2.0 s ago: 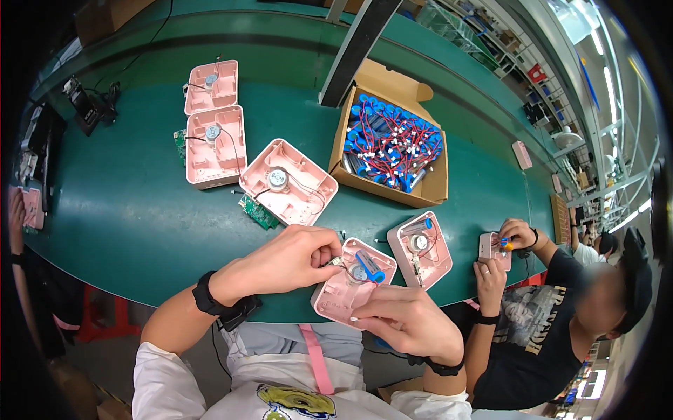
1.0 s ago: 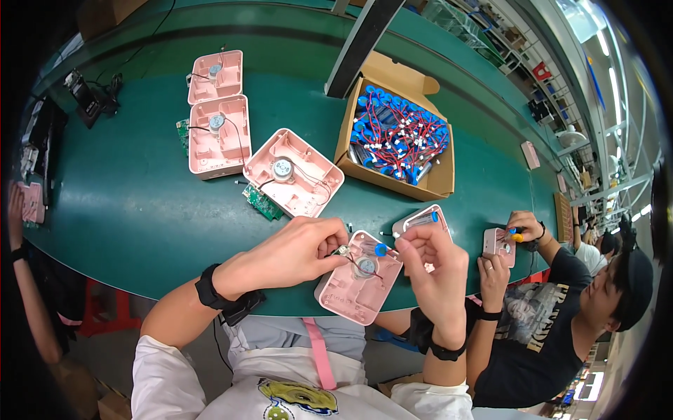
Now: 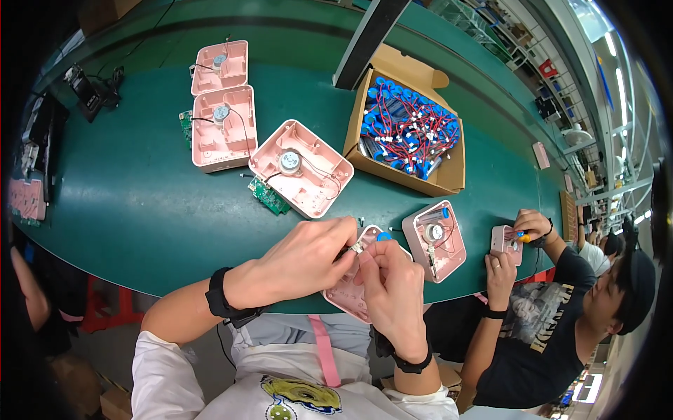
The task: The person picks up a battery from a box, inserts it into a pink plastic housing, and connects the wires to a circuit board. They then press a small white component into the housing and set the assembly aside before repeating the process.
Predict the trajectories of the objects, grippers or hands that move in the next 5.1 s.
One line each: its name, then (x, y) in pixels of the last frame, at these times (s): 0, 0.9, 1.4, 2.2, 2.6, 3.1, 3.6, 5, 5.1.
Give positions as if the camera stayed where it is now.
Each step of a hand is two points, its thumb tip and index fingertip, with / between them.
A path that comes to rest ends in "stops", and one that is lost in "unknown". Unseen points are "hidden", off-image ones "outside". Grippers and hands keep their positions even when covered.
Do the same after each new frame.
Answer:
pink plastic housing with speaker: (363, 275) (363, 275) (371, 273) (441, 241) stops
pink plastic housing with speaker: (301, 168) (301, 168) (301, 168) (312, 204) (347, 245) (350, 265) stops
blue battery with wires: (384, 237) (382, 234) (370, 239) (434, 221) stops
green circuit board: (354, 248) (355, 247) (387, 254) (431, 263) stops
green circuit board: (269, 196) (269, 196) (269, 196) (270, 215) (312, 230) (317, 222) (329, 230) (338, 236) (338, 236)
left hand: (351, 252)/(345, 243) (350, 254)/(348, 246) (349, 271)/(348, 259) (306, 260)/(308, 252) (303, 273)/(309, 248) (325, 233)/(320, 218) (332, 239)/(326, 226) (338, 241)/(334, 229) (338, 244)/(335, 231)
right hand: (368, 256)/(368, 260) (364, 253)/(364, 254) (329, 306)/(355, 264) (413, 289)/(425, 259) (343, 288)/(343, 276) (389, 259)/(387, 251) (402, 260)/(401, 252) (355, 242)/(353, 240) (355, 242)/(353, 240)

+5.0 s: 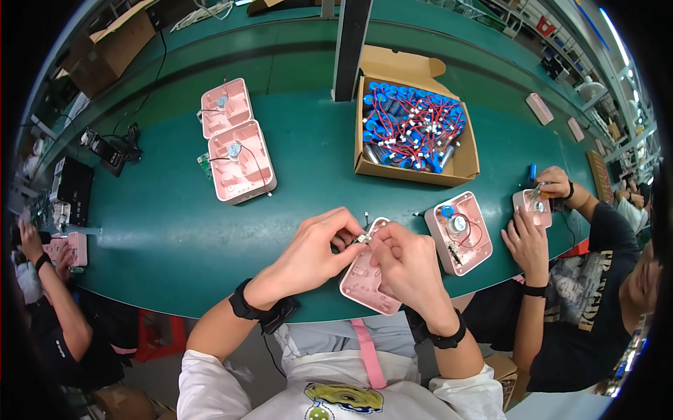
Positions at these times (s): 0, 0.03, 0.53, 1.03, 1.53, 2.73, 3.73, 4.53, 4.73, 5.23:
blue battery with wires: hidden hidden hidden hidden hidden (403, 150) (390, 241) (394, 234) (395, 233) (398, 229)
green circuit board: (359, 240) (359, 241) (352, 242) (350, 242) (343, 230) (348, 236) (353, 238) (355, 240) (354, 241) (358, 247)
left hand: (360, 246)/(354, 235) (360, 248)/(356, 236) (354, 249)/(351, 237) (351, 247)/(350, 237) (348, 238)/(340, 229) (354, 243)/(344, 233) (354, 247)/(352, 234) (354, 246)/(350, 236) (354, 246)/(352, 237) (353, 253)/(353, 243)
right hand: (377, 244)/(376, 242) (377, 244)/(375, 242) (376, 241)/(373, 240) (372, 240)/(370, 241) (406, 199)/(405, 193) (441, 110)/(433, 107) (406, 235)/(406, 231) (368, 246)/(372, 247) (367, 246)/(371, 247) (370, 266)/(373, 249)

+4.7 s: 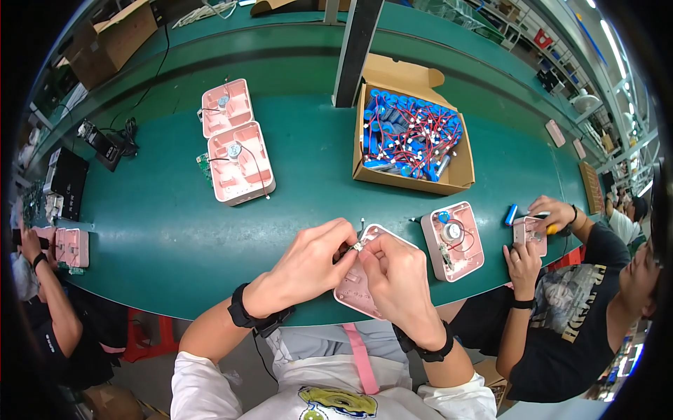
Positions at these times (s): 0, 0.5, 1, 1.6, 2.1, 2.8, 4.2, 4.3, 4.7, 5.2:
pink plastic housing with speaker: (366, 274) (375, 271) (419, 253) (462, 243) stops
pink plastic housing with speaker: (241, 163) (241, 163) (241, 163) (263, 188) (353, 253) (368, 282) stops
blue battery with wires: (395, 240) (397, 236) (414, 234) (460, 222) stops
green circuit board: (204, 164) (204, 164) (204, 164) (222, 189) (316, 237) (343, 243) (352, 253) (352, 255) (349, 245) (351, 245)
left hand: (353, 253)/(351, 243) (353, 259)/(353, 249) (343, 240)/(345, 237) (257, 229)/(259, 222) (323, 284)/(327, 269) (345, 252)/(337, 240) (355, 258)/(355, 250) (354, 259)/(353, 250) (353, 253)/(349, 240) (356, 252)/(348, 239)
right hand: (366, 252)/(370, 254) (368, 273)/(372, 256) (399, 284)/(408, 251) (402, 280)/(398, 257) (370, 305)/(365, 301) (406, 261)/(403, 256) (371, 253)/(375, 252) (371, 253)/(375, 252) (397, 226)/(402, 222) (424, 140)/(424, 142)

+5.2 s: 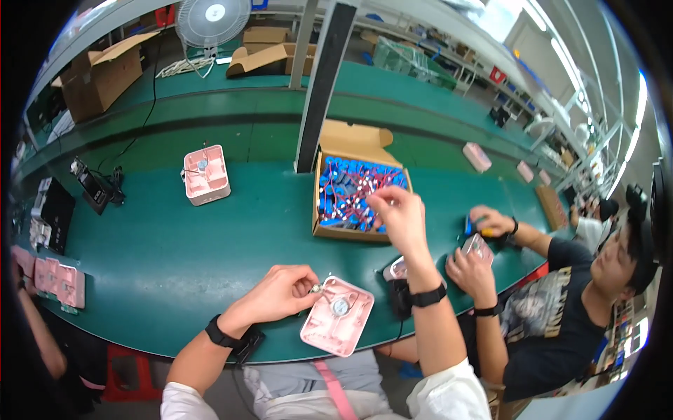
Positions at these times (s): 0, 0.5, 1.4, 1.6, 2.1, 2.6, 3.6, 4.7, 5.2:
pink plastic housing with speaker: (338, 316) (338, 316) (338, 316) (338, 316) (338, 316) (338, 316) (337, 314) (409, 283) (409, 283)
pink plastic housing with speaker: (47, 275) (47, 275) (47, 275) (47, 275) (47, 275) (47, 275) (47, 275) (47, 275) (95, 256)
blue battery with wires: hidden (348, 281) (337, 288) (337, 289) hidden hidden hidden (399, 263) (399, 263)
right hand: (371, 199)/(372, 200) (377, 239)/(373, 234) (347, 301)/(345, 296) (352, 296)/(351, 293) (337, 290)/(335, 297) (337, 293)/(335, 299) (333, 304)/(336, 293) (377, 328)/(382, 303) (335, 332)/(338, 311)

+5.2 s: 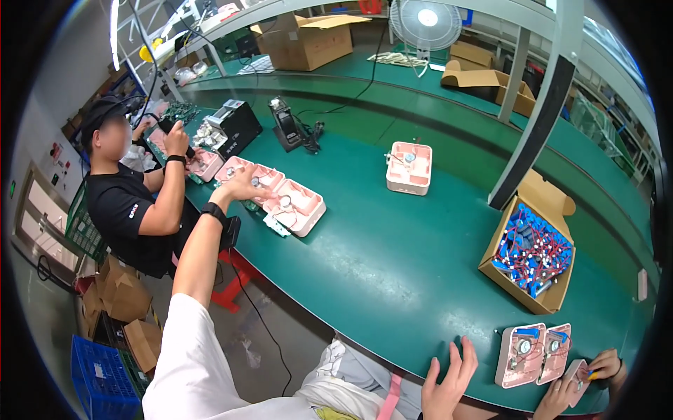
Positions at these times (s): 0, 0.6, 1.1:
pink plastic housing with speaker: (296, 207) (389, 289) (460, 340)
pink plastic housing with speaker: (264, 183) (360, 234) (393, 250)
pink plastic housing with speaker: (236, 171) (326, 196) (379, 204)
left hand: (271, 200)/(255, 168) (366, 269)/(356, 209) (404, 215)/(394, 185)
right hand: (438, 360)/(455, 343) (386, 337)/(407, 298) (431, 363)/(467, 340)

